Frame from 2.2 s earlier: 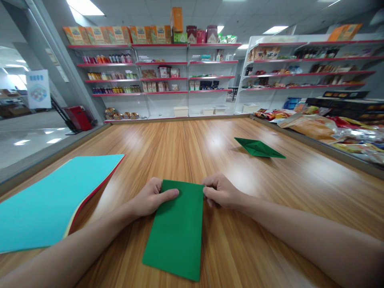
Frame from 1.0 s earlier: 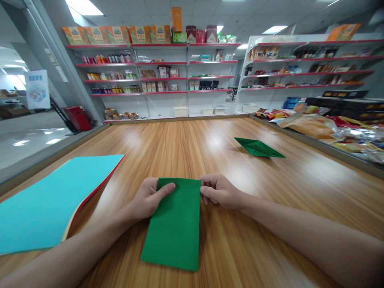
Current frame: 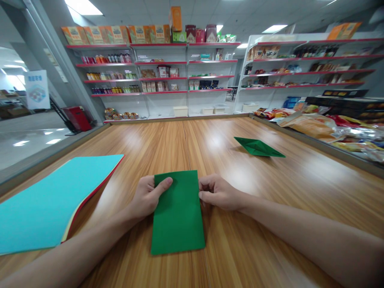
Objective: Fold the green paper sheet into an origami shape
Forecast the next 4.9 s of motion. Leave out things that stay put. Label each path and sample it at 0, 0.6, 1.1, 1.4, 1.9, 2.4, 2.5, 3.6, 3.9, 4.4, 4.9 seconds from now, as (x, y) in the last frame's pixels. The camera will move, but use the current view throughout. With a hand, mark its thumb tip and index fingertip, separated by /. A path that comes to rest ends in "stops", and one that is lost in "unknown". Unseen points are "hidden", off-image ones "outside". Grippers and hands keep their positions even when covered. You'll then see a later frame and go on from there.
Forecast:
green folded paper sheet: (178, 211) (175, 204) (175, 202) (174, 200) (172, 196) (169, 192) (170, 193) (176, 208) (176, 210) (175, 218) (174, 223)
left hand: (172, 180)/(169, 192) (168, 176)/(164, 189) (167, 174)/(163, 187) (164, 173)/(162, 183) (161, 171)/(159, 181) (158, 168)/(157, 178) (158, 168)/(157, 177) (170, 178)/(167, 189) (172, 180)/(170, 190) (175, 184)/(172, 195) (176, 187)/(172, 198)
right hand: (200, 199)/(204, 200) (198, 202)/(202, 202) (199, 203)/(202, 202) (199, 204)/(202, 202) (199, 206)/(203, 205) (200, 207)/(203, 206) (200, 208)/(203, 207) (198, 199)/(202, 200) (198, 199)/(203, 200) (199, 197)/(204, 200) (200, 195)/(205, 198)

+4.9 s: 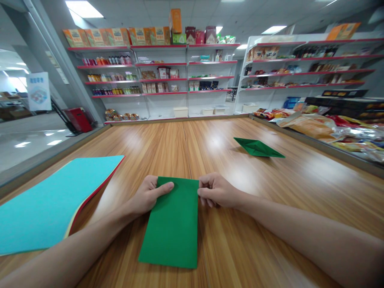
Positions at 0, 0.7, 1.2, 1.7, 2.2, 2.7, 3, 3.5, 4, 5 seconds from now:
green folded paper sheet: (172, 222) (170, 227) (171, 228) (170, 229) (183, 236) (188, 257) (186, 259) (183, 233) (165, 167) (180, 206)
left hand: (175, 186)/(170, 197) (174, 188)/(167, 201) (175, 189)/(164, 202) (174, 188)/(162, 200) (173, 186)/(176, 200) (189, 207)/(174, 227) (193, 200)/(182, 226) (174, 178)/(156, 195) (145, 157)/(144, 169) (160, 168)/(158, 190)
right hand: (198, 194)/(203, 197) (199, 193)/(205, 200) (200, 190)/(203, 199) (199, 189)/(203, 200) (194, 188)/(205, 204) (185, 212)/(203, 221) (182, 217)/(203, 225) (189, 201)/(206, 206) (205, 160)/(207, 173) (188, 207)/(196, 210)

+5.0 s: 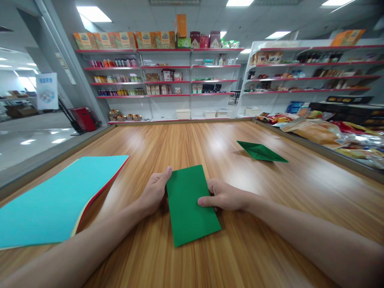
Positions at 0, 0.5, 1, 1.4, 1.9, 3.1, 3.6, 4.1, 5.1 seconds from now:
green folded paper sheet: (191, 204) (195, 192) (200, 173) (197, 179) (187, 171) (188, 174) (194, 189) (194, 187) (196, 179)
left hand: (172, 168)/(170, 189) (185, 181)/(188, 196) (192, 195)/(183, 220) (190, 189)/(192, 202) (185, 179)/(187, 184) (186, 182)/(189, 188) (187, 194)/(188, 204) (184, 188)/(189, 167) (185, 193)/(190, 181)
right hand: (200, 205)/(205, 208) (202, 188)/(200, 195) (207, 172)/(202, 176) (203, 178)/(199, 181) (203, 186)/(199, 163) (202, 194)/(196, 183) (204, 199)/(198, 184) (203, 192)/(201, 184) (202, 188)/(197, 180)

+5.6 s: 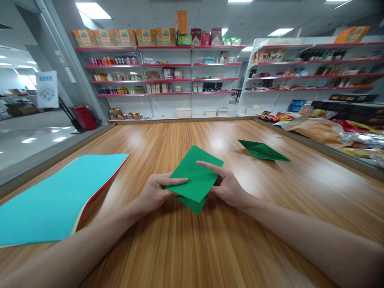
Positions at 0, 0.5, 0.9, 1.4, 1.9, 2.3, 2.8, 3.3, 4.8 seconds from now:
left hand: (185, 190)/(189, 180) (183, 190)/(187, 179) (184, 187)/(189, 179) (182, 184)/(184, 178) (172, 172)/(168, 174) (175, 174)/(170, 176) (185, 187)/(189, 178) (183, 184)/(187, 181) (189, 184)/(190, 180)
right hand: (202, 189)/(197, 167) (203, 185)/(199, 162) (200, 185)/(197, 179) (203, 183)/(201, 176) (205, 177)/(203, 172) (206, 178)/(205, 173) (202, 185)/(200, 177) (204, 182)/(200, 175) (200, 182)/(199, 188)

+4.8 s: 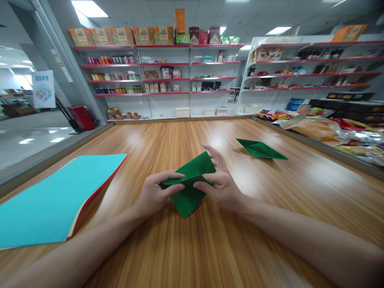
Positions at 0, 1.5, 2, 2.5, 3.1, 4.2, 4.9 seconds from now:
green folded paper sheet: (191, 182) (195, 196) (198, 198) (199, 200) (200, 202) (207, 204) (207, 205)
left hand: (183, 185)/(185, 180) (174, 204)/(187, 194) (176, 215)/(192, 193) (179, 220)/(192, 181) (182, 224)/(191, 180) (183, 228)/(195, 183) (184, 233)/(195, 186)
right hand: (195, 182)/(194, 188) (202, 206)/(193, 203) (203, 207)/(194, 202) (205, 208)/(196, 206) (206, 209)/(198, 210) (205, 198)/(202, 201) (203, 199)/(211, 201)

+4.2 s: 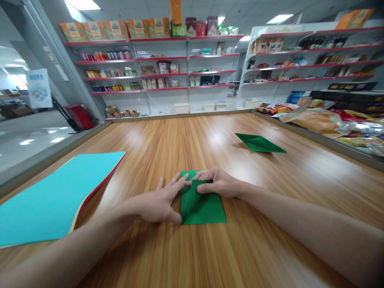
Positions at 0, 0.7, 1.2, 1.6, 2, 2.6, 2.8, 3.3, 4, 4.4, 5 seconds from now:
left hand: (178, 223)/(190, 178) (179, 227)/(191, 181) (179, 225)/(185, 176) (177, 226)/(181, 175) (180, 233)/(179, 177) (180, 237)/(182, 174) (181, 236)/(180, 171) (182, 234)/(179, 175) (196, 225)/(185, 175) (195, 218)/(185, 177) (200, 225)/(188, 178)
right hand: (199, 192)/(196, 196) (197, 193)/(206, 196) (194, 190)/(204, 194) (188, 187)/(197, 192) (186, 191)/(201, 192) (184, 191)/(191, 193) (184, 190)/(186, 190) (186, 188)/(191, 193) (190, 188)/(199, 193) (192, 188)/(201, 193) (195, 188)/(202, 191)

